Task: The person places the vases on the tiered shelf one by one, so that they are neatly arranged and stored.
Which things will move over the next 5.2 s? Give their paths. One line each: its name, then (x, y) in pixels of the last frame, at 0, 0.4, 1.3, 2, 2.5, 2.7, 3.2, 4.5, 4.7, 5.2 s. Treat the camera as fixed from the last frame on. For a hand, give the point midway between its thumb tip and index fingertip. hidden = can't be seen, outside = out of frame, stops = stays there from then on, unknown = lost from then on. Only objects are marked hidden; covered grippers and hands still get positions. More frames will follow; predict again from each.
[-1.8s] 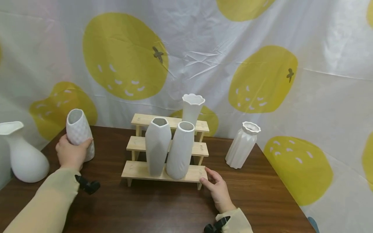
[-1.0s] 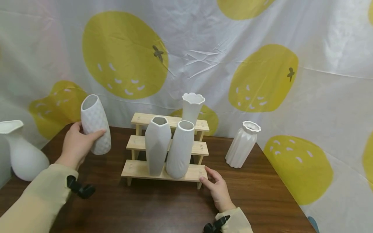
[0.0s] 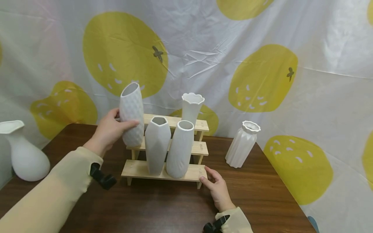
white dimpled vase with slanted rim: (132, 115) (138, 116) (147, 117) stops
left hand: (138, 116) (144, 117) (151, 118) (152, 119) (150, 120) (151, 120) (150, 121) (121, 133) (109, 135) (76, 140)

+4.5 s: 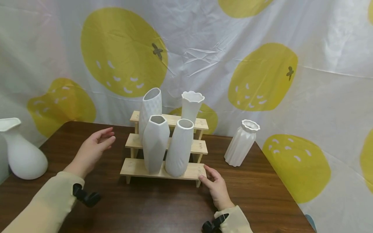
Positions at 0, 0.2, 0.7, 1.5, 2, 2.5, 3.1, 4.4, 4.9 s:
white bulbous vase with narrow neck: (22, 151) (22, 151) (22, 151) (22, 151) (21, 150) (21, 151) (21, 150) (32, 144) (52, 133)
left hand: (120, 131) (108, 133) (75, 139) (23, 150) (33, 150) (35, 149) (39, 149) (50, 144) (69, 135)

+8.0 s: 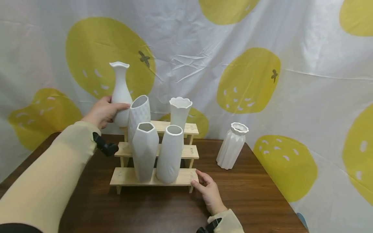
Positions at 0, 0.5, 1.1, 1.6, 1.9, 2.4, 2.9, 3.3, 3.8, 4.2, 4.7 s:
white bulbous vase with narrow neck: (121, 96) (125, 97) (127, 97) (128, 97) stops
left hand: (132, 102) (134, 103) (136, 104) (138, 104) (138, 105) (139, 105) (138, 103) (137, 103) (133, 103) (120, 108) (111, 139)

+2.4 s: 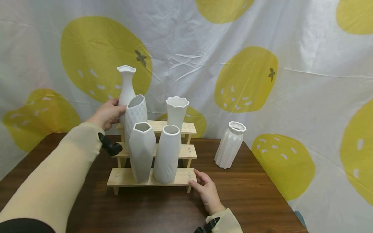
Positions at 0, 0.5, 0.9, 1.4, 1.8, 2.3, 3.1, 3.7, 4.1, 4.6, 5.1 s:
left hand: (136, 105) (134, 103) (134, 103) (129, 103) (116, 109) (107, 139) (118, 170) (120, 172) (120, 173) unknown
right hand: (193, 171) (194, 171) (193, 171) (194, 171) (193, 171) (194, 171) (194, 171) (193, 171) (199, 167) (218, 160) (231, 148)

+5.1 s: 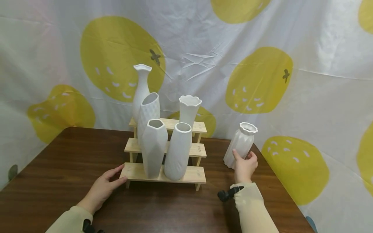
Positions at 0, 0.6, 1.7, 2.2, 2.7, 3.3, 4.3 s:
short white ribbed vase: (240, 146) (240, 146) (241, 140) (238, 125) (227, 106) (210, 100) (201, 98)
right hand: (241, 148) (239, 142) (239, 136) (237, 121) (227, 105) (211, 99) (202, 99)

